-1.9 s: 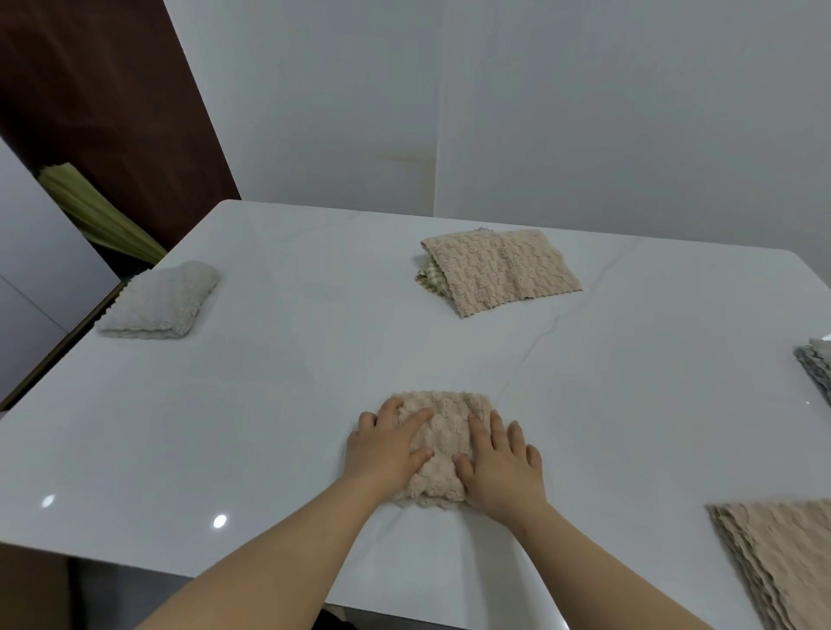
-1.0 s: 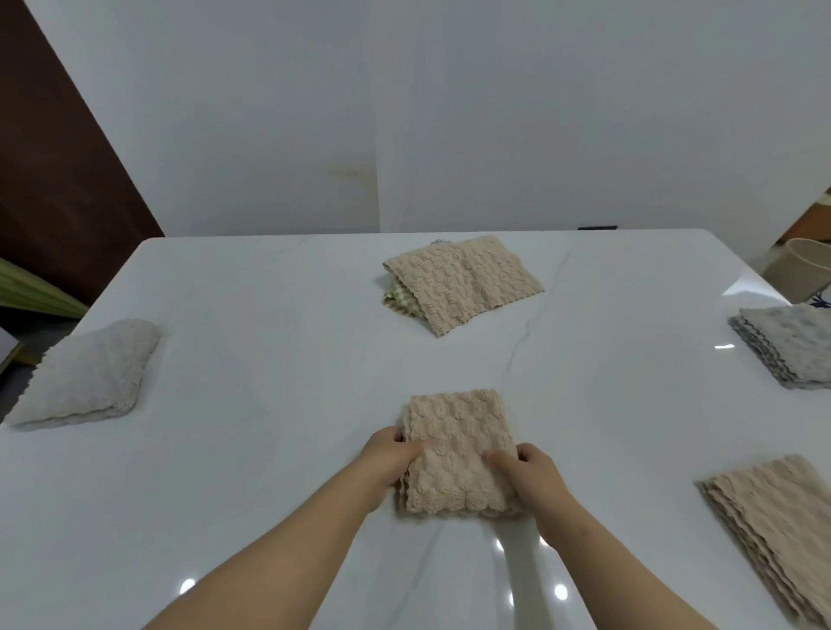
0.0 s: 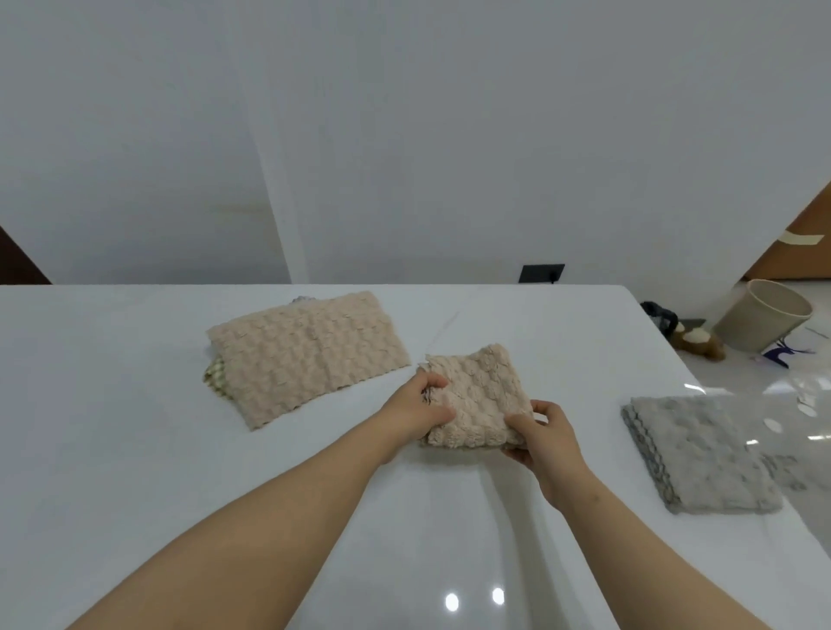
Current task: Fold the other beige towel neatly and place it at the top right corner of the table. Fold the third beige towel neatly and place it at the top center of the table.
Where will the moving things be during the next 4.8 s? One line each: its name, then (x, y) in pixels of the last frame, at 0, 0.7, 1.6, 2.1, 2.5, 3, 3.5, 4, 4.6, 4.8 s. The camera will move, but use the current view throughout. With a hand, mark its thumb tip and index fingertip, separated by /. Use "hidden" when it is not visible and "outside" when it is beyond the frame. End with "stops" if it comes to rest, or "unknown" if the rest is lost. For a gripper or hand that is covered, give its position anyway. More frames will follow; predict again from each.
beige textured towel: (476, 399) (522, 309) stops
beige textured towel: (308, 353) (308, 353) (308, 353) (308, 353) (308, 353) (308, 353) (303, 361) (266, 439) (259, 470) (255, 488)
left hand: (452, 407)/(449, 384) (507, 324)/(497, 301) (467, 364)/(461, 350) (315, 467)/(326, 447) (220, 494)/(238, 477) (229, 467)/(255, 428) (239, 465)/(234, 449) (154, 530)/(148, 543) (114, 564)/(145, 538) (114, 571)/outside
right hand: (506, 415)/(515, 404) (546, 318)/(554, 309) (530, 370)/(534, 366) (397, 467)/(398, 451) (309, 515)/(320, 481) (306, 493)/(323, 459) (303, 485)/(324, 455) (266, 541)/(298, 492) (237, 581)/(254, 547) (229, 576)/(258, 519)

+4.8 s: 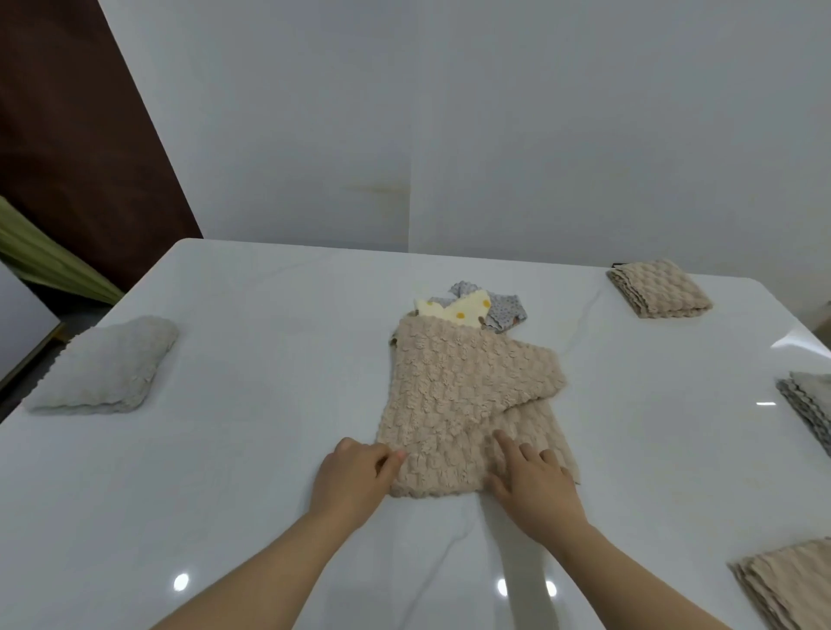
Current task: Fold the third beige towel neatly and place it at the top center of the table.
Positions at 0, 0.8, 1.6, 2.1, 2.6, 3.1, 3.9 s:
beige textured towel: (474, 408) (458, 482) (431, 485) (431, 485) (427, 510) (428, 500) (422, 535)
left hand: (404, 446)/(388, 483) (419, 444)/(409, 450) (378, 475)/(388, 462) outside/(382, 626) outside outside/(321, 621) (310, 586)/(308, 593)
right hand: (487, 462)/(492, 427) (503, 469)/(502, 469) (483, 504)/(480, 490) outside/(509, 628) outside outside/(538, 618) (550, 601)/(539, 611)

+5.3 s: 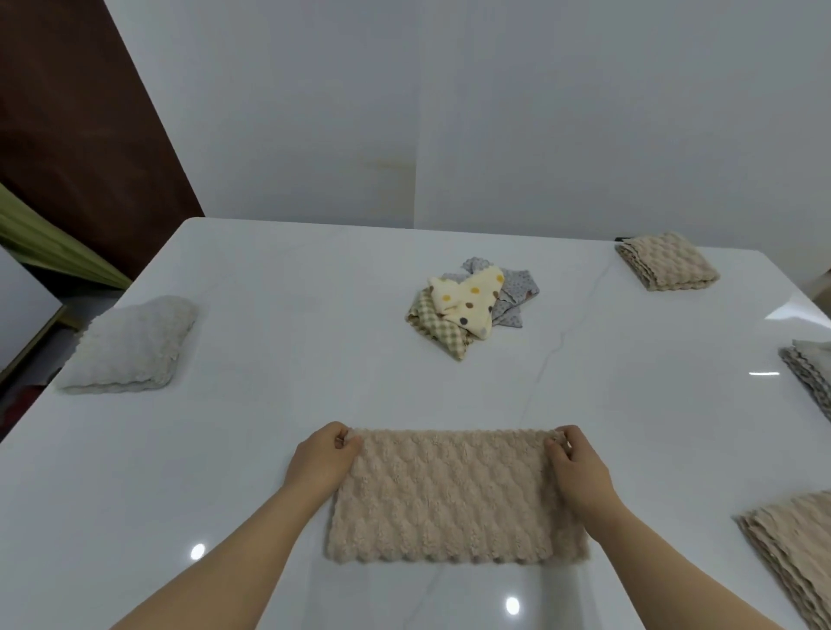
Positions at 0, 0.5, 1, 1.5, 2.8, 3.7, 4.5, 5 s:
beige textured towel: (456, 495) (454, 493) (453, 496) (467, 484) (417, 484) (394, 478) (413, 487) (490, 489)
left hand: (356, 434)/(356, 447) (360, 432)/(353, 433) (377, 455)/(357, 456) (429, 460)/(429, 432) (383, 429)/(403, 452) (353, 463)/(339, 415) (393, 472)/(387, 465) (468, 466)/(460, 456)
right hand: (552, 437)/(545, 442) (549, 436)/(550, 441) (529, 466)/(560, 466) (549, 480)/(579, 474) (401, 477)/(394, 453) (413, 459)/(442, 440) (428, 481)/(434, 478) (524, 496)/(526, 479)

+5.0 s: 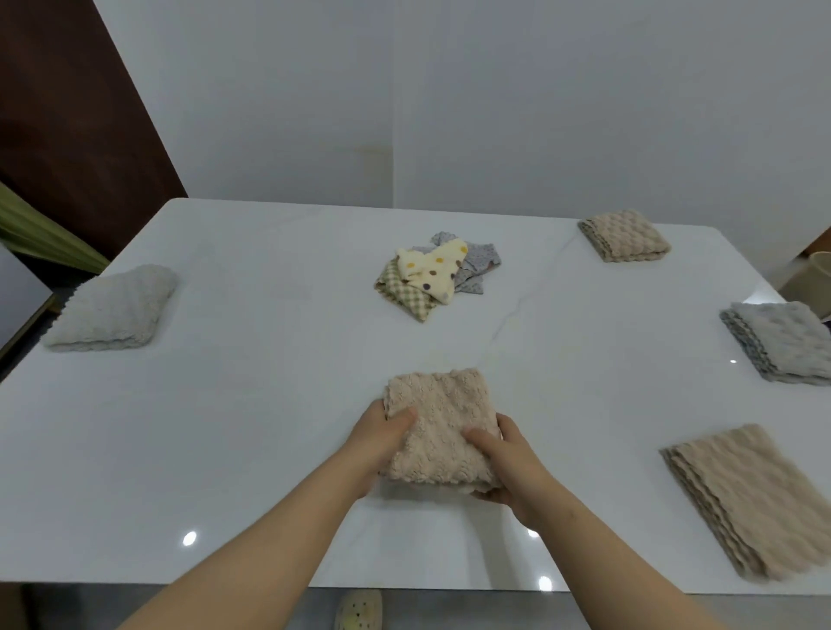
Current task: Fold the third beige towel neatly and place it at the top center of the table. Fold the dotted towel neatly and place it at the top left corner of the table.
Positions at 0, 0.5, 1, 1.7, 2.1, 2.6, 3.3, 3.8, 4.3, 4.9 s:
beige textured towel: (440, 427) (525, 337) (497, 227) (468, 223) (451, 233) stops
cream polka-dot towel: (434, 269) (434, 269) (434, 269) (434, 269) (434, 269) (413, 311) (412, 343) (400, 369) (327, 223) (338, 297)
gray speckled cloth: (475, 262) (475, 262) (475, 262) (475, 262) (475, 262) (449, 300) (455, 369) (424, 408) (444, 319) (442, 321)
green checkered cloth: (404, 291) (404, 291) (404, 291) hidden hidden hidden (354, 367) (342, 382) (330, 386) (330, 386)
left hand: (415, 401)/(412, 397) (508, 340)/(484, 313) (480, 219)/(470, 202) (450, 225)/(441, 213) (429, 232)/(419, 217) (425, 269)/(424, 265) (432, 367)/(428, 338) (403, 368)/(395, 365) (332, 244)/(329, 223) (392, 323)/(399, 322)
right hand: (462, 423)/(468, 414) (554, 356)/(548, 339) (517, 232)/(526, 224) (487, 236)/(491, 225) (469, 245)/(473, 232) (468, 274)/(470, 266) (493, 387)/(488, 376) (439, 415)/(434, 397) (417, 282)/(429, 251) (408, 346)/(419, 292)

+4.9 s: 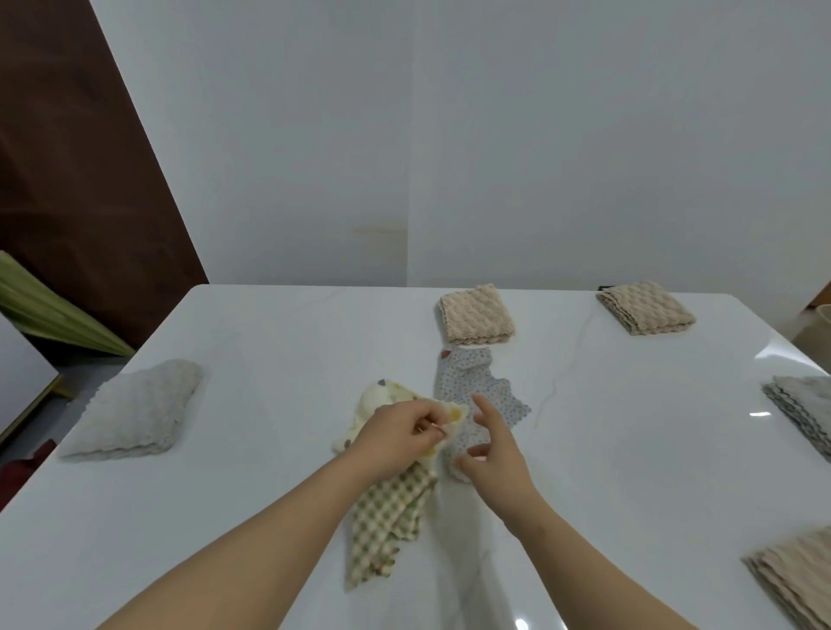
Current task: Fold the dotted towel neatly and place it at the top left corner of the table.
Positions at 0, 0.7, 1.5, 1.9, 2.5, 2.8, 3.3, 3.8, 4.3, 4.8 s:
cream polka-dot towel: (392, 409) (516, 534) (516, 569) outside (530, 608) (528, 595) (532, 579) (529, 581) (545, 587) (535, 585)
green checkered cloth: (386, 517) (385, 539) (411, 448) stops
left hand: (442, 426)/(449, 426) (437, 540)/(416, 487) (472, 564)/(479, 542) (487, 561)/(453, 539) (460, 566)/(452, 567) (430, 568)/(432, 565) (447, 581)/(445, 550) (486, 578)/(494, 528) (506, 601)/(497, 537) (502, 596)/(483, 531)
right hand: (459, 451)/(465, 390) (558, 543)/(555, 531) (524, 576)/(525, 591) (544, 591)/(556, 613) (570, 567)/(573, 578) (573, 566)/(578, 565) (596, 557)/(596, 557) (556, 588)/(545, 539) (569, 581)/(602, 537) (624, 594)/(577, 533)

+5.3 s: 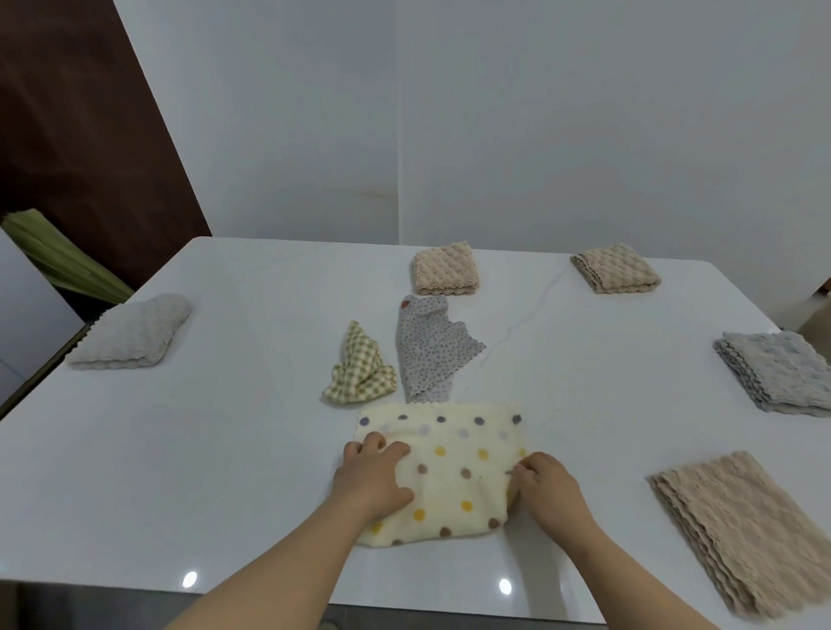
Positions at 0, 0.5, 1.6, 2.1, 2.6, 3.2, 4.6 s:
cream polka-dot towel: (440, 473) (437, 472) (450, 483) (445, 510) (448, 490) (448, 481) (447, 481)
left hand: (415, 483)/(411, 437) (403, 487)/(396, 452) (386, 506)/(389, 502) (395, 498)/(399, 498) (378, 452)/(383, 445) (368, 436)/(372, 434) (436, 491)/(425, 441)
right hand: (517, 464)/(512, 478) (491, 478)/(480, 459) (510, 519)/(516, 525) (517, 507)/(517, 522) (531, 460)/(524, 469) (532, 431)/(523, 435) (498, 482)/(529, 487)

